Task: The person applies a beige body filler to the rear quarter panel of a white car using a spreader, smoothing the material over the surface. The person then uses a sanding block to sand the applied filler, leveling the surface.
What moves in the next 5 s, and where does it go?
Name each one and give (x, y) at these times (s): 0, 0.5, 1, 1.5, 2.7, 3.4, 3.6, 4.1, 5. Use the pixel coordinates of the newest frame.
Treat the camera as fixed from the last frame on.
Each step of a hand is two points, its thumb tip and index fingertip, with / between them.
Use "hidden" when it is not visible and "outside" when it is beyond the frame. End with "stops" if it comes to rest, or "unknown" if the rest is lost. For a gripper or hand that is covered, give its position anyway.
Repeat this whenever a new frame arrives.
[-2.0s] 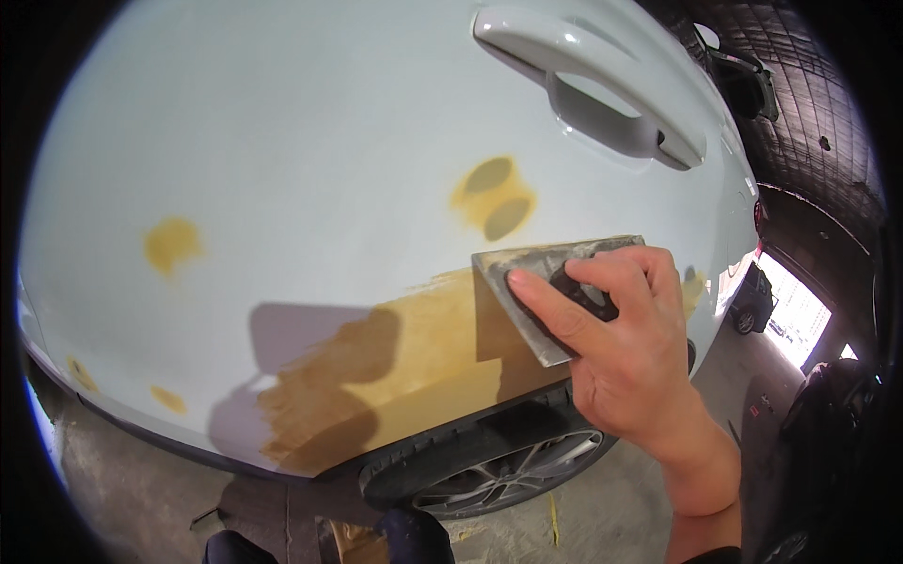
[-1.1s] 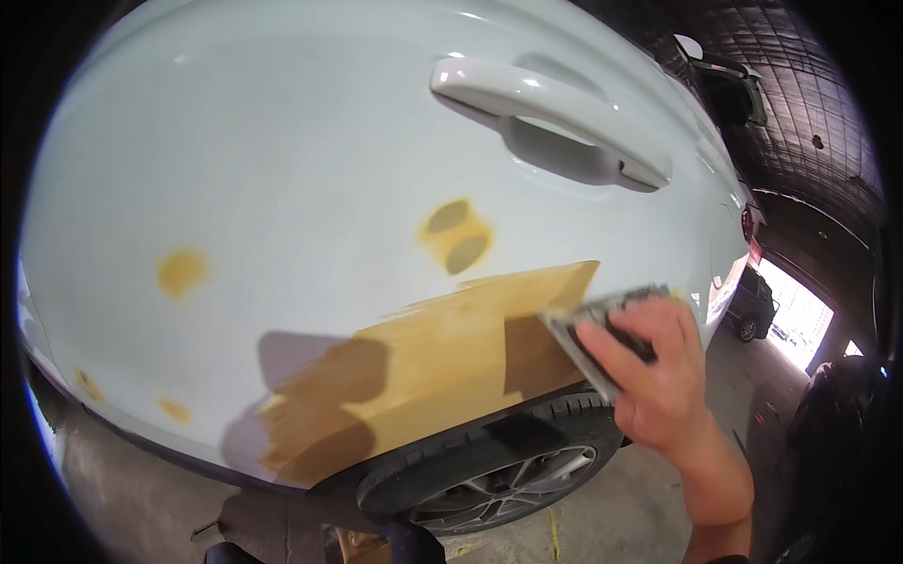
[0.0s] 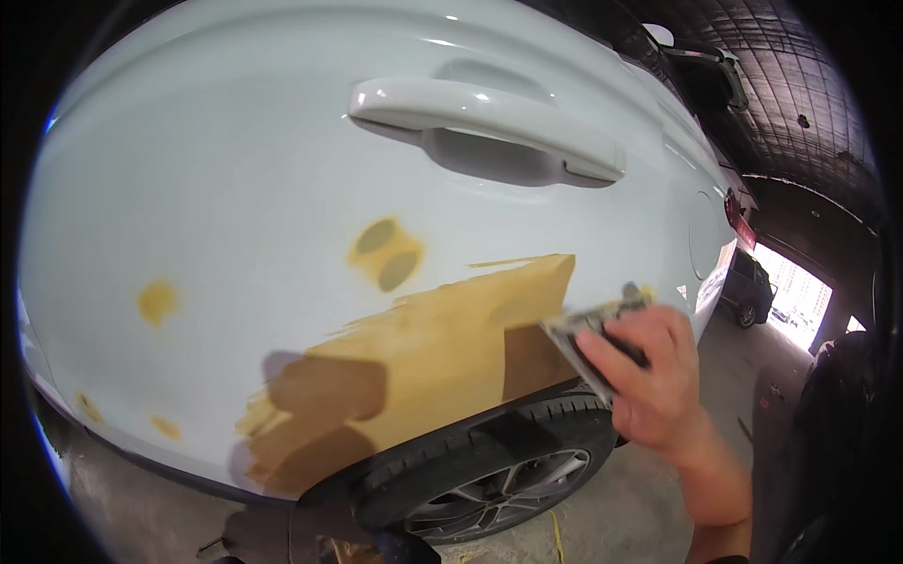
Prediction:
wide metal filler spreader with black grip: (600, 343) (511, 333) (542, 418) (554, 302) (592, 293) (568, 423) (661, 317) (595, 333) (766, 327)
right hand: (612, 375)/(581, 344) (529, 377)/(478, 341) (549, 451)/(512, 432) (582, 330)/(545, 294) (620, 325)/(582, 287) (576, 449)/(546, 428) (659, 353)/(641, 315) (609, 369)/(575, 332) (757, 364)/(777, 311)

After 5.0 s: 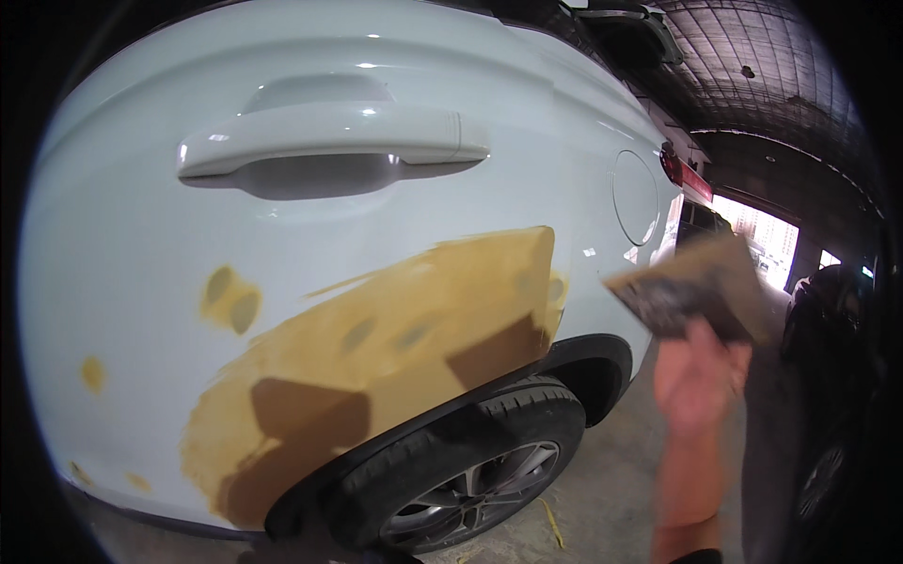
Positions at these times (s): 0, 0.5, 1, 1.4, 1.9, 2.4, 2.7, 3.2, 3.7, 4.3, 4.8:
wide metal filler spreader with black grip: (689, 289) (589, 529) (580, 240) (540, 262) (526, 391) (545, 243) (535, 288) (516, 405) (515, 244) (503, 406) (521, 244)
metal putty knife loaded with beige filler: hidden (485, 545) (405, 547) (416, 548) (427, 544) (438, 540) (427, 536) (424, 547) (432, 541) (420, 546) (421, 542)
right hand: (685, 333)/(699, 269) (594, 549)/(592, 515) (611, 275)/(575, 236) (572, 291)/(532, 253) (537, 417)/(509, 394) (584, 268)/(547, 237) (560, 316)/(527, 273) (526, 430)/(507, 396) (555, 274)/(518, 241) (513, 437)/(487, 408) (562, 273)/(524, 235)

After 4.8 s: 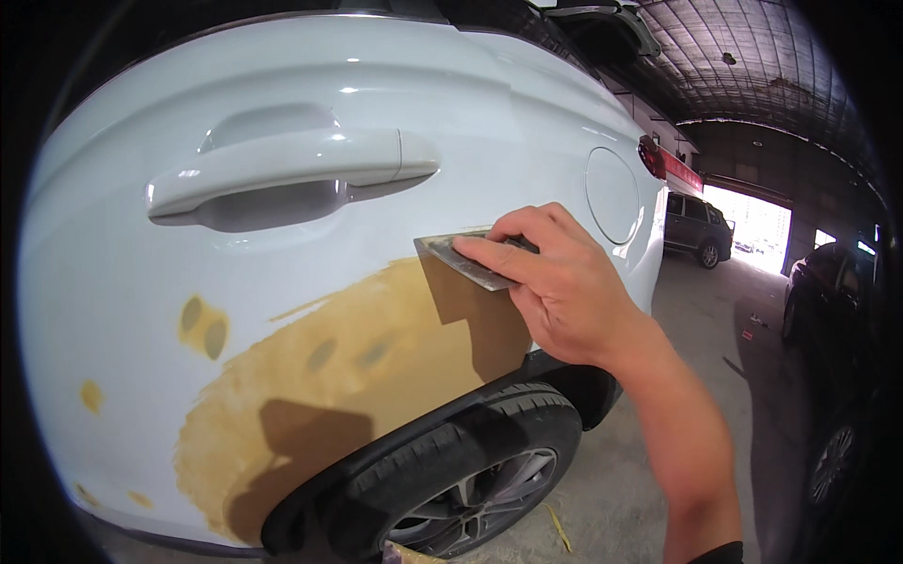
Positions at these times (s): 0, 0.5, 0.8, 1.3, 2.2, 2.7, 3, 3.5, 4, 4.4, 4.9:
wide metal filler spreader with black grip: (477, 257) (482, 379) (526, 422) (629, 417) (488, 522) (580, 284) (548, 367) (551, 481) (524, 492) (557, 225) (570, 292)
metal putty knife loaded with beige filler: (409, 556) (403, 552) (408, 558) (464, 563) (390, 542) outside outside outside (364, 559) (364, 554) (366, 552)
right hand: (523, 282)/(477, 247) (497, 414)/(461, 386) (535, 455)/(517, 422) (646, 450)/(655, 398) (509, 507)/(495, 493) (593, 254)/(596, 268) (560, 340)/(568, 342) (563, 491)/(557, 465) (539, 484)/(533, 461) (593, 247)/(564, 220) (595, 311)/(567, 291)

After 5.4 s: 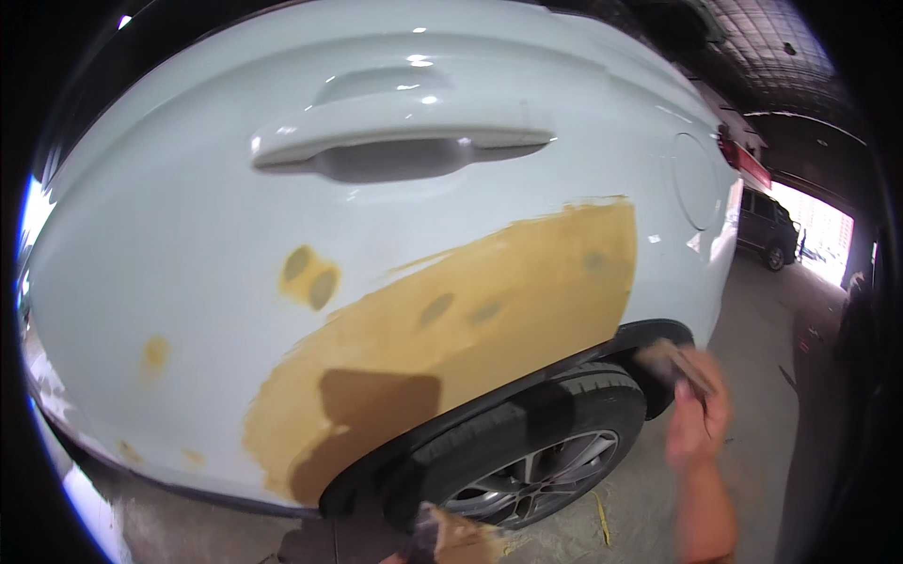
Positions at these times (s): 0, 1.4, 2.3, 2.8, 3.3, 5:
wide metal filler spreader with black grip: (674, 367) (475, 528) (463, 300) (447, 350) (497, 421) (499, 304)
metal putty knife loaded with beige filler: (456, 537) (417, 521) (403, 532) (424, 535) (406, 541) (414, 535)
left hand: outside outside/(378, 548) outside outside outside outside
right hand: (672, 391)/(664, 360) (491, 559)/(451, 543) (501, 328)/(426, 303) (467, 388)/(406, 363) (496, 457)/(451, 438) (537, 337)/(472, 306)

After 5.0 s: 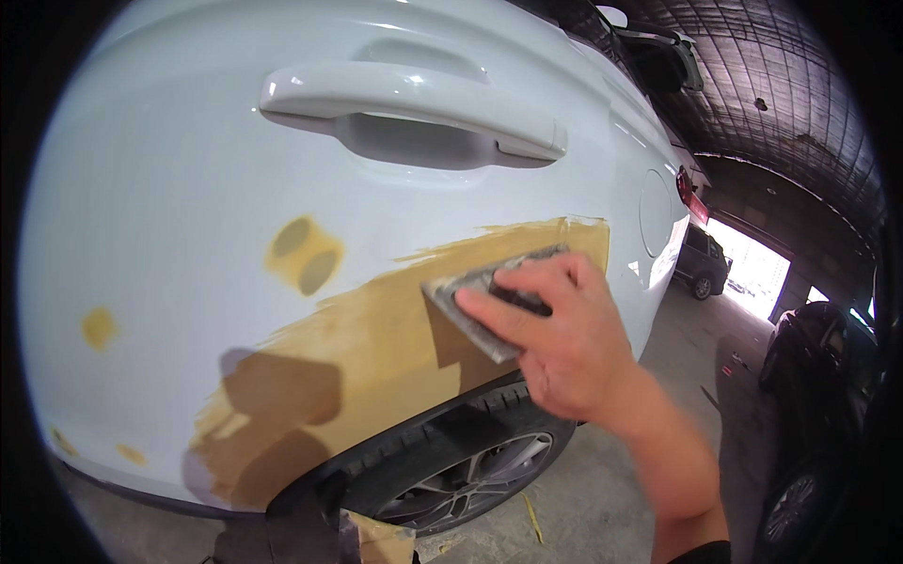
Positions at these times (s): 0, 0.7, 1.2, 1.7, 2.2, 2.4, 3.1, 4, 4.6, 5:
wide metal filler spreader with black grip: (497, 298) (598, 296) (542, 313) (598, 337) (563, 272) (549, 349) (645, 524) (634, 230) (578, 213) (597, 284)
metal putty knife loaded with beige filler: (377, 540) (374, 545) (362, 531) (366, 538) (377, 534) (388, 534) (491, 544) (398, 538) (411, 546) (409, 550)
right hand: (527, 333)/(475, 296) (614, 325)/(594, 283) (562, 347)/(524, 312) (613, 359)/(599, 322) (593, 301)/(556, 267) (564, 381)/(533, 350) (654, 538)/(640, 505) (653, 258)/(636, 224) (612, 238)/(582, 204) (638, 305)/(614, 271)

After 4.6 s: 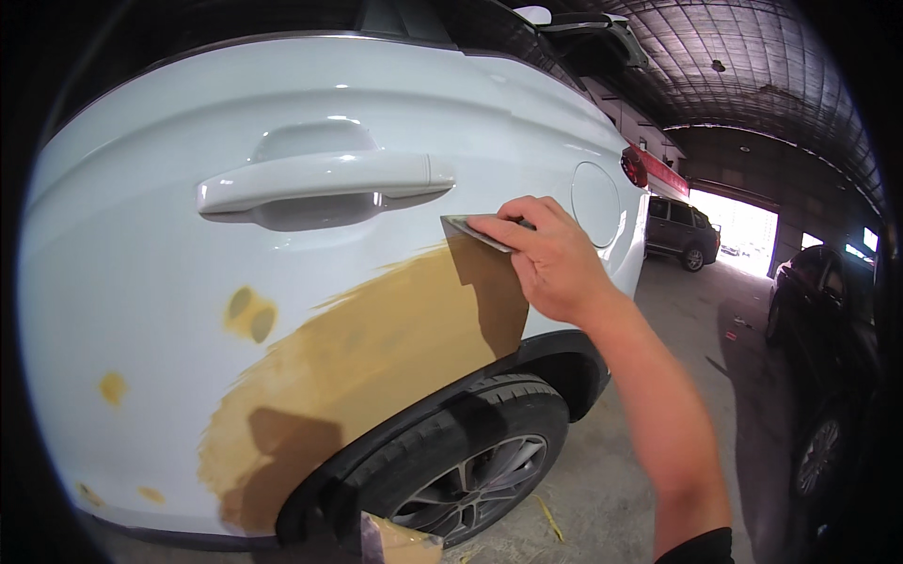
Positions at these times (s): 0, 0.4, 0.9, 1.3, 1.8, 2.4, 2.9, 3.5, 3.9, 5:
wide metal filler spreader with black grip: (487, 231) (510, 292) (550, 221) (587, 243) (559, 302) (559, 430) (501, 527) (555, 262) (539, 340) (443, 556)
metal putty knife loaded with beige filler: (399, 543) (401, 548) (401, 542) (402, 546) (391, 563) outside (395, 534) (391, 526) (392, 534) outside
right hand: (525, 246)/(486, 224) (557, 303)/(521, 278) (576, 239)/(554, 216) (591, 213)/(591, 214) (558, 271)/(567, 269) (558, 424)/(563, 408) (510, 531)/(504, 518) (576, 292)/(565, 274) (554, 363)/(539, 348) (458, 547)/(449, 540)

